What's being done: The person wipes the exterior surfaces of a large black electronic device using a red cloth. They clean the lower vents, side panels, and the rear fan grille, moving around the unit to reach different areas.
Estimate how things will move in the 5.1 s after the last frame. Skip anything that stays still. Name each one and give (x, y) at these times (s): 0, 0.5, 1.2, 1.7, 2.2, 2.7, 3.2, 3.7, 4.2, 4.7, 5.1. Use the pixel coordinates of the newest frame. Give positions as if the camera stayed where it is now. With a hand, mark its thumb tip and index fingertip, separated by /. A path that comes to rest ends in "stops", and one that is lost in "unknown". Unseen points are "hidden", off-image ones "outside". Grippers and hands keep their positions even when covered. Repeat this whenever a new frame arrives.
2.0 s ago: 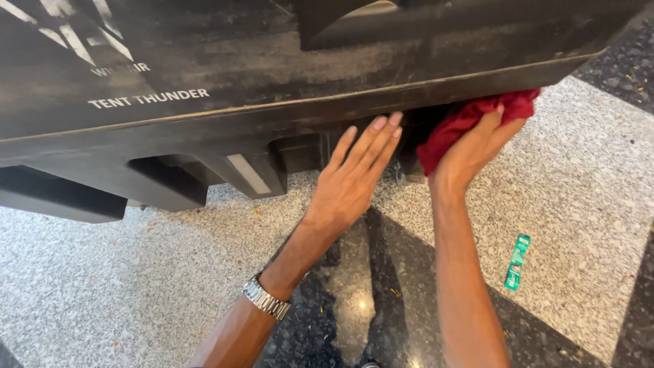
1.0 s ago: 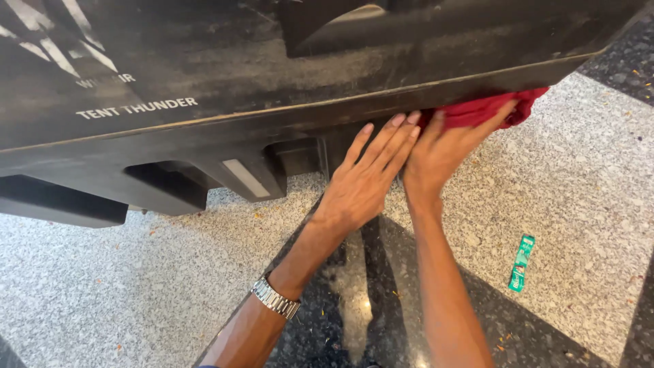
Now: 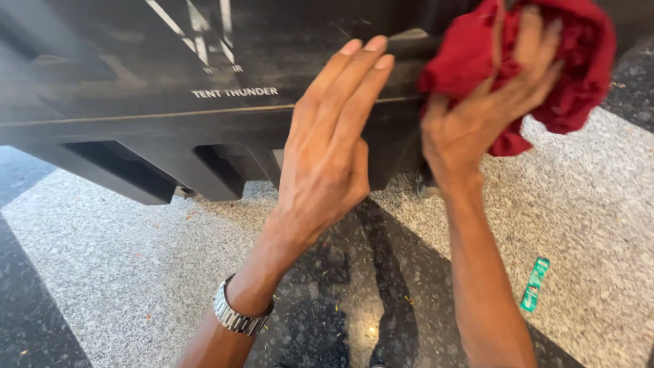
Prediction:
red cloth: (516, 66) (426, 73) (351, 16) outside outside outside outside outside outside outside outside
left hand: (341, 127)/(379, 58) (363, 89)/outside (247, 71)/outside (346, 64)/outside (542, 56)/outside outside outside outside outside outside outside
right hand: (455, 70)/(532, 26) (335, 109)/(387, 53) (265, 71)/(242, 14) (374, 61)/outside (589, 36)/outside (549, 7)/outside (569, 28)/outside outside outside outside outside

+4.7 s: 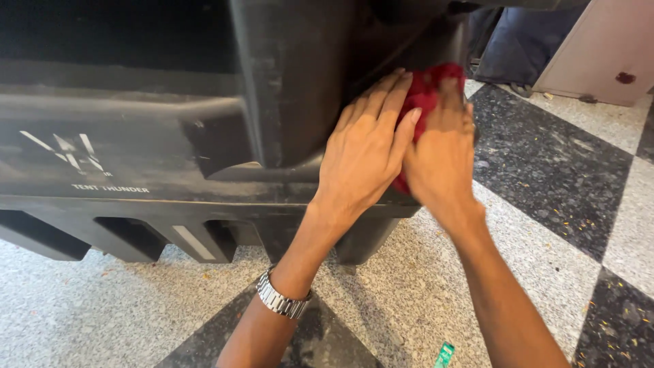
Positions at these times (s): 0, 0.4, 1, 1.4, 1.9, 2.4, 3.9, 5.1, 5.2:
red cloth: (427, 102) (463, 94) (393, 64) (374, 51) (397, 62) (362, 107) (346, 97) (372, 164) (371, 163)
left hand: (414, 116)/(403, 76) (425, 122)/(412, 80) (395, 123)/(412, 82) (352, 121)/(371, 85) (349, 134)/(371, 87) (303, 99)/(323, 65) (243, 80)/(262, 57) (373, 144)/(391, 95) (361, 126)/(378, 83)
right hand: (406, 120)/(432, 85) (449, 111)/(455, 101) (389, 104)/(411, 68) (382, 70)/(392, 34) (400, 106)/(407, 58) (352, 128)/(363, 97) (301, 127)/(361, 82) (355, 168)/(367, 120) (346, 173)/(380, 107)

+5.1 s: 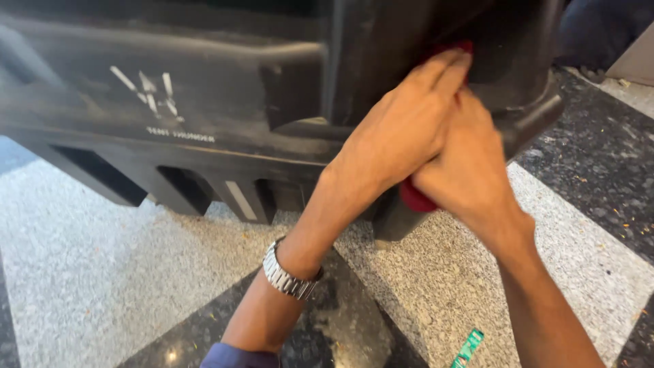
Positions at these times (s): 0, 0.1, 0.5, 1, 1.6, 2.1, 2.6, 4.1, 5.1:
red cloth: (434, 128) (436, 125) (458, 115) (428, 171) (415, 173) (438, 132) (525, 70) (406, 193) (522, 62)
left hand: (437, 105)/(467, 47) (424, 84)/(452, 33) (440, 72)/(454, 15) (491, 62)/(475, 19) (481, 58)/(485, 27) (478, 66)/(477, 29) (482, 88)/(492, 52) (492, 119)/(492, 86) (506, 72)/(511, 51)
right hand: (413, 132)/(435, 76) (406, 135)/(452, 61) (461, 109)/(470, 50) (406, 140)/(428, 99) (406, 134)/(431, 94) (437, 98)/(455, 72) (522, 58)/(553, 36) (389, 164)/(397, 141) (462, 93)/(508, 64)

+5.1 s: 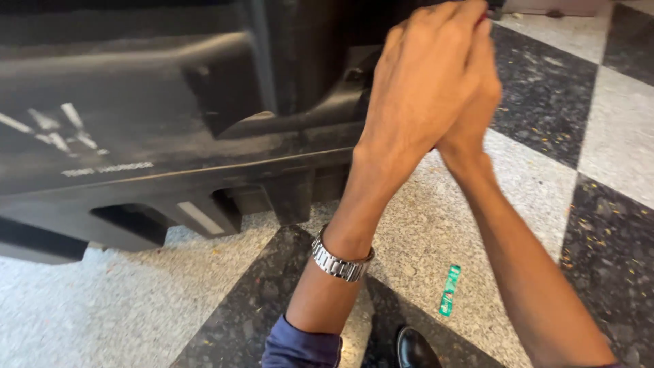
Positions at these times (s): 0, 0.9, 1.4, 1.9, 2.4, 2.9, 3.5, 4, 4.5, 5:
red cloth: (480, 20) outside (482, 37) (486, 62) outside outside outside (464, 15) (462, 13) outside
left hand: (479, 29)/(475, 10) (463, 27)/outside (485, 23)/outside (500, 19)/outside (476, 26)/outside (468, 32)/outside outside outside (464, 34)/outside (479, 8)/outside
right hand: (431, 57)/(467, 24) outside (470, 54)/outside (475, 79)/(489, 31) outside (467, 4)/outside outside (461, 37)/outside (463, 19)/outside outside

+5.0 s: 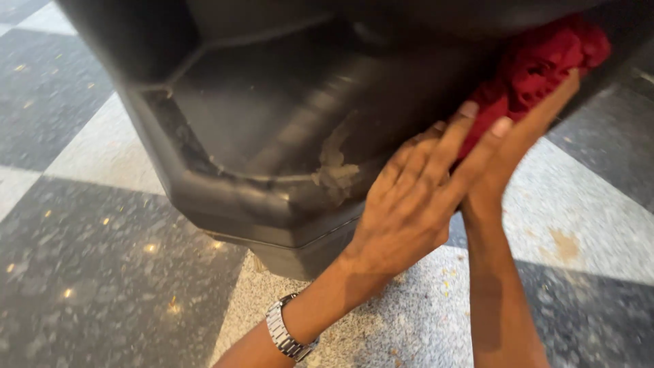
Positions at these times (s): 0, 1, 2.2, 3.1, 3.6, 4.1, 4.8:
red cloth: (531, 77) (485, 107) (457, 129) (471, 102) (490, 105) (513, 113) (382, 105)
left hand: (439, 172)/(482, 125) (413, 172)/(436, 141) (456, 186)/(477, 129) (446, 138)/(426, 84) (442, 108)/(346, 90) (571, 156)/(503, 96) (395, 127)/(391, 96)
right hand: (483, 97)/(556, 69) (424, 157)/(481, 85) (410, 190)/(422, 135) (445, 146)/(428, 111) (466, 146)/(465, 104) (512, 124)/(487, 98) (440, 165)/(385, 125)

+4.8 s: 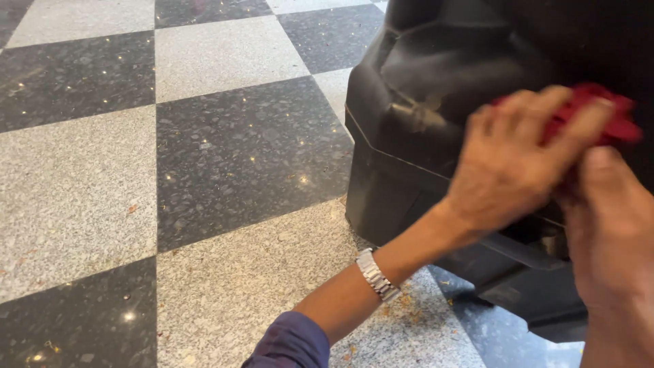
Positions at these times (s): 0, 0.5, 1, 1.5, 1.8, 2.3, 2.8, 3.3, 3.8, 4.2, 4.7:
red cloth: (577, 118) (502, 100) (426, 76) (395, 83) (489, 119) (416, 91) (393, 72) (385, 80) (383, 106) (352, 77) (372, 121)
left hand: (574, 148)/(592, 108) (516, 138)/(519, 84) (462, 94)/(435, 44) (416, 76)/(396, 46) (511, 147)/(522, 98) (437, 119)/(426, 67) (410, 73)/(395, 31) (399, 94)/(386, 50) (402, 129)/(392, 77) (361, 71)/(344, 47) (395, 139)/(378, 99)
right hand: (593, 150)/(569, 121) (538, 140)/(535, 133) (514, 161)/(496, 147) (505, 170)/(481, 162) (512, 177)/(502, 163) (491, 165)/(465, 160) (478, 170)/(461, 168) (457, 166)/(437, 174) (452, 168)/(436, 174) (442, 169)/(424, 178) (446, 169)/(430, 176)

